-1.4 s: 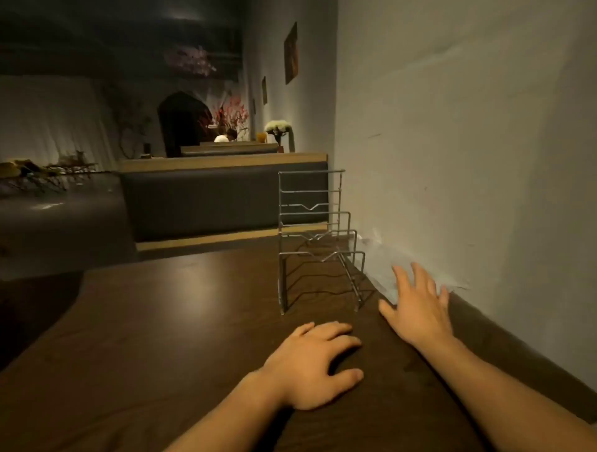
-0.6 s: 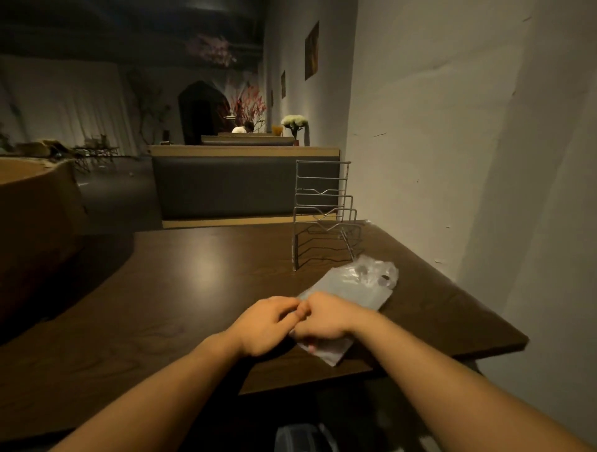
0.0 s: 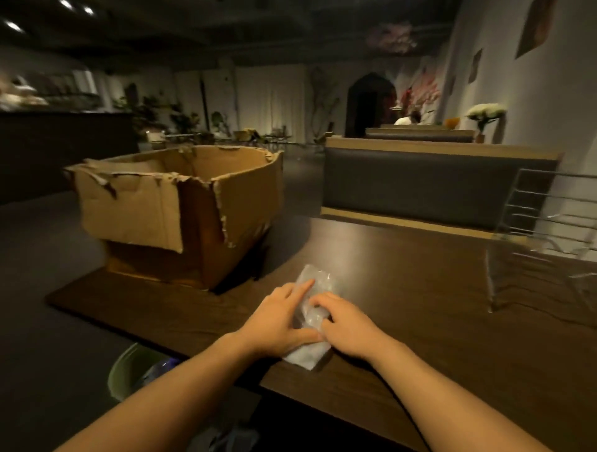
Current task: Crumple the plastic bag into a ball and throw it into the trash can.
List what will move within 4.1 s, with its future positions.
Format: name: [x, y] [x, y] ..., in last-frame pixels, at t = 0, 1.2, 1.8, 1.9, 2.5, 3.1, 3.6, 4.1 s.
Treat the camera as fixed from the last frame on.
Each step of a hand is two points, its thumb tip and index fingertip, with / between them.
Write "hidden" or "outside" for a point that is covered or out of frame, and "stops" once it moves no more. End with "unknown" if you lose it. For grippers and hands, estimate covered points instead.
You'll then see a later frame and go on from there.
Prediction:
translucent white plastic bag: [313, 315] [45, 405] outside outside outside outside [76, 424] [90, 398]
left hand: [327, 335]/[316, 277] [45, 404]/[51, 389] outside outside outside outside [64, 406]/[81, 405] [92, 386]/[97, 384]
right hand: [323, 320]/[309, 300] [41, 416]/[32, 388] outside outside outside [27, 441]/[52, 426] [88, 416]/[62, 408] [93, 408]/[84, 383]

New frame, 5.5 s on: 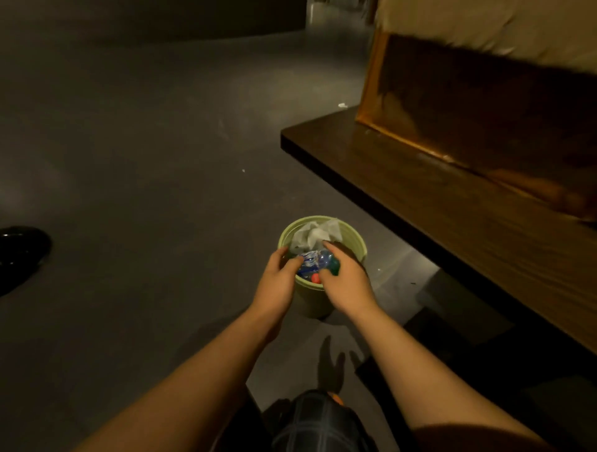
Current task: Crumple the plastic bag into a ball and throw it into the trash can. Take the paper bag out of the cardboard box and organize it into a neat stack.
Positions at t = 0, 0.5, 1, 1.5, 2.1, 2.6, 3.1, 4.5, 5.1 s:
left hand: [300, 255]/[292, 243] [447, 361]/[433, 310] unknown
right hand: [322, 269]/[322, 245] [433, 418]/[414, 317] unknown

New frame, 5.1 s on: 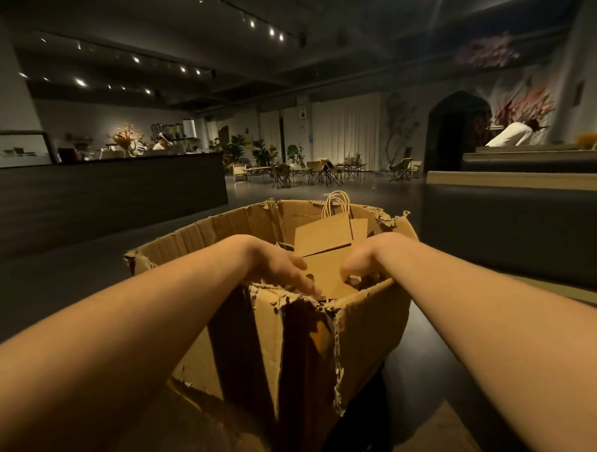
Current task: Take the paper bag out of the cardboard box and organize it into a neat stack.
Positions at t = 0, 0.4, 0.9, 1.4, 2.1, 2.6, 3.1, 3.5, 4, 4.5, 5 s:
brown paper bag with label: [326, 270] [324, 272] [317, 202] [531, 228] outside outside outside outside outside outside outside
brown paper bag with label: hidden hidden hidden [442, 263] outside outside outside outside outside outside outside
brown paper bag with label: hidden hidden hidden [420, 175] [503, 358] [496, 360] [488, 366] [496, 365] [481, 366] [481, 362] [497, 351]
left hand: [318, 290]/[303, 268] [304, 283]/[294, 284] [300, 217]/[292, 231] [457, 233]/[449, 217] [542, 413]/[534, 389] [546, 414]/[535, 390] [535, 410]/[532, 393] [550, 416]/[545, 395] [530, 408]/[528, 394] [530, 406]/[525, 392] [569, 424]/[544, 392]
right hand: [349, 276]/[354, 280] [337, 262]/[352, 246] [337, 220]/[332, 211] [556, 247]/[530, 234] outside outside outside outside outside outside outside/[595, 424]

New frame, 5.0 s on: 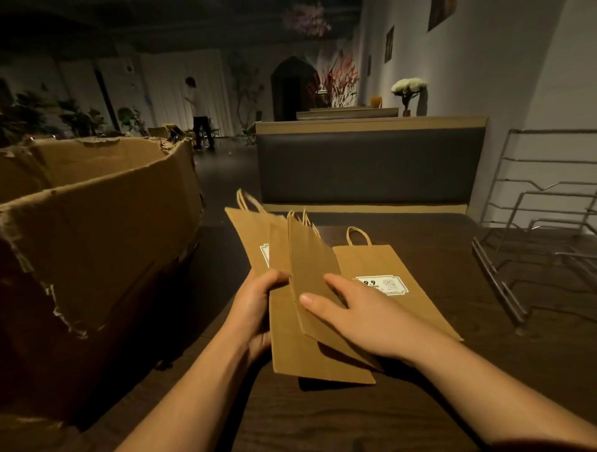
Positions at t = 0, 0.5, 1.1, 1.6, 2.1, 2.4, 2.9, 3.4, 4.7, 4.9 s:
brown paper bag with label: [322, 284] [397, 285] [385, 268] [385, 268] [385, 268] hidden hidden hidden hidden hidden
brown paper bag with label: [294, 336] [311, 302] [315, 306] [369, 264] [356, 339] hidden hidden hidden hidden hidden
brown paper bag with label: [254, 238] [254, 255] [269, 248] [306, 290] [299, 300] [324, 299] [395, 305] [341, 314] [329, 243] [334, 226]
left hand: [294, 271]/[292, 259] [282, 275]/[292, 277] [282, 267]/[290, 265] [293, 272]/[305, 268] [262, 255]/[302, 264] [302, 276]/[307, 273] [308, 266]/[319, 262] [327, 301]/[333, 289] [323, 291]/[313, 259] [324, 288]/[312, 252]
right hand: [299, 290]/[315, 266] [400, 265]/[394, 229] [344, 295]/[352, 282] [394, 219]/[365, 226] [327, 306]/[312, 283] [337, 290]/[332, 249] [394, 291]/[406, 266] [350, 295]/[367, 258] [337, 295]/[348, 286] [335, 291]/[345, 276]

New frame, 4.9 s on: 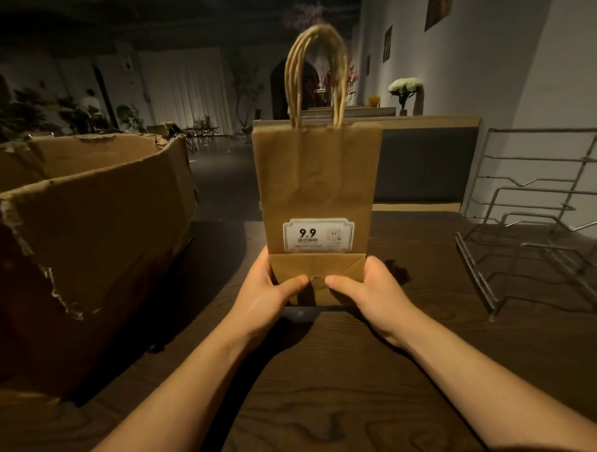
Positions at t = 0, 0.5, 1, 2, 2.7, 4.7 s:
brown paper bag with label: [317, 216] [318, 202] [317, 230] [401, 248] [401, 248] hidden
left hand: [309, 275]/[298, 242] [308, 269]/[298, 236] [312, 283]/[305, 255] [308, 289]/[315, 271] [134, 177]/[161, 154] outside/[39, 221]
right hand: [319, 278]/[330, 265] [325, 273]/[330, 255] [335, 286]/[336, 253] [403, 258]/[422, 210] [143, 155]/[103, 106] [96, 191]/[106, 184]

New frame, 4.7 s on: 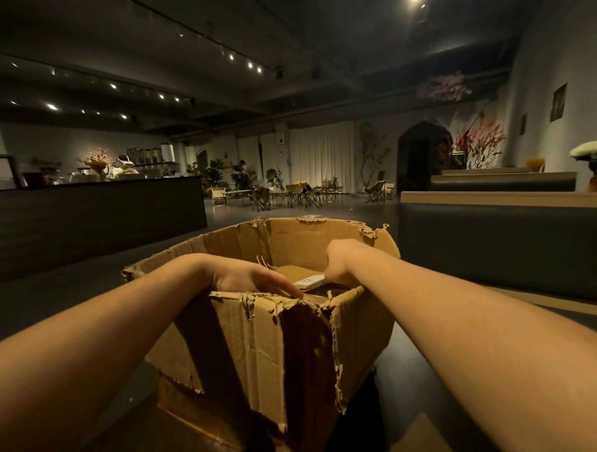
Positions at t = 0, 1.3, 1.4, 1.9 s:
brown paper bag with label: [300, 278] [306, 273] [307, 274] [300, 261]
left hand: [277, 321]/[302, 303] [282, 262]/[281, 239] [284, 267]/[289, 238] [280, 248]/[286, 240]
right hand: [329, 276]/[330, 268] [293, 244]/[302, 266] [293, 243]/[297, 266] [319, 267]/[318, 253]

